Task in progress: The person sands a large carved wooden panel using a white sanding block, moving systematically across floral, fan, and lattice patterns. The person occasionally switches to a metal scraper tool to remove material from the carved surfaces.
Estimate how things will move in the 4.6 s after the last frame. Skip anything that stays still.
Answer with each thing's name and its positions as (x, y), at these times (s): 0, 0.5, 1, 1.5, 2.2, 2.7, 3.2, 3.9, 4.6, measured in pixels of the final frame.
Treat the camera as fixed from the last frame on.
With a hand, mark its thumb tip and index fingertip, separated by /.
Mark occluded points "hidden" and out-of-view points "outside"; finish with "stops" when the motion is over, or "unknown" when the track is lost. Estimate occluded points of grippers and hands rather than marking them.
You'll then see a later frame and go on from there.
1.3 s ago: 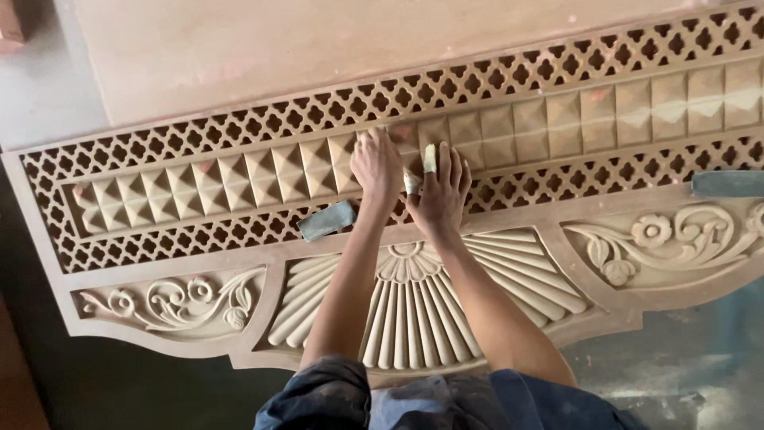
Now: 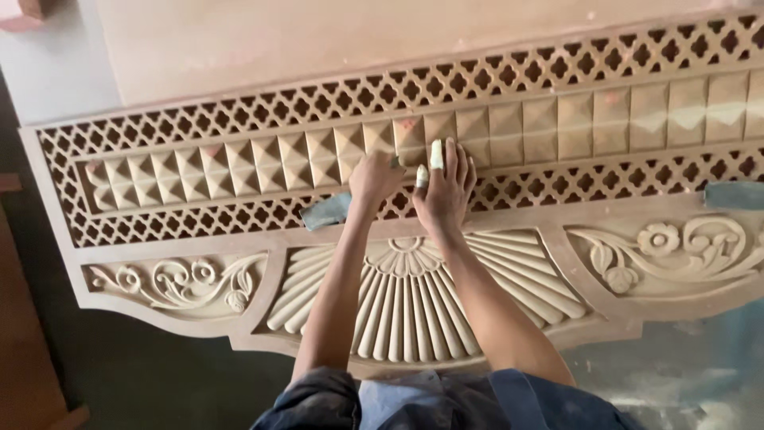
small folded gray sandpaper piece: (395, 161) (422, 167) (405, 197) (436, 220) (447, 229) (450, 155) (448, 166) (447, 120) (445, 120)
left hand: (391, 163)/(387, 169) (423, 175)/(425, 167) (396, 197)/(397, 192) (424, 205)/(432, 214) (441, 211)/(448, 221) (392, 156)/(386, 150) (405, 163)/(394, 152) stops
right hand: (425, 171)/(437, 149) (428, 164)/(440, 147) (432, 186)/(419, 179) (446, 212)/(438, 211) (452, 227)/(451, 214) (445, 155)/(448, 151) (447, 156)/(448, 150) (445, 119)/(447, 118) (443, 126)/(444, 123)

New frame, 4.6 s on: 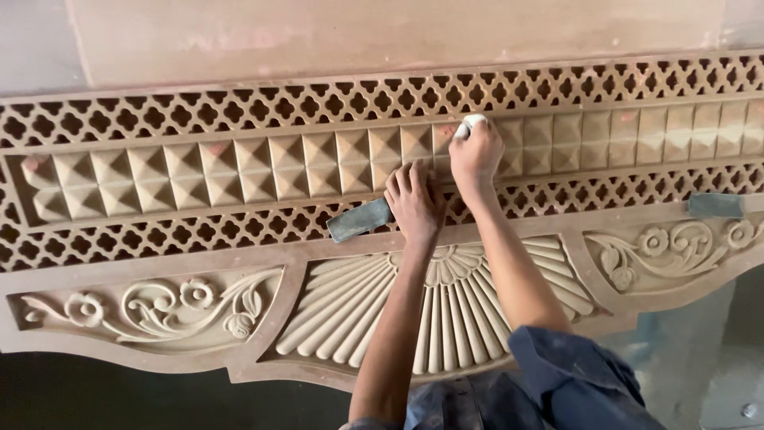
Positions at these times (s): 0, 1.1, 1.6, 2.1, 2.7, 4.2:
small folded gray sandpaper piece: (466, 128) (467, 123) (477, 171) (475, 160) (522, 164) (520, 159)
right hand: (462, 133)/(465, 131) (463, 125)/(464, 123) (473, 174)/(476, 159) (471, 159)/(474, 138) (518, 167)/(518, 154) (514, 151)/(528, 133)

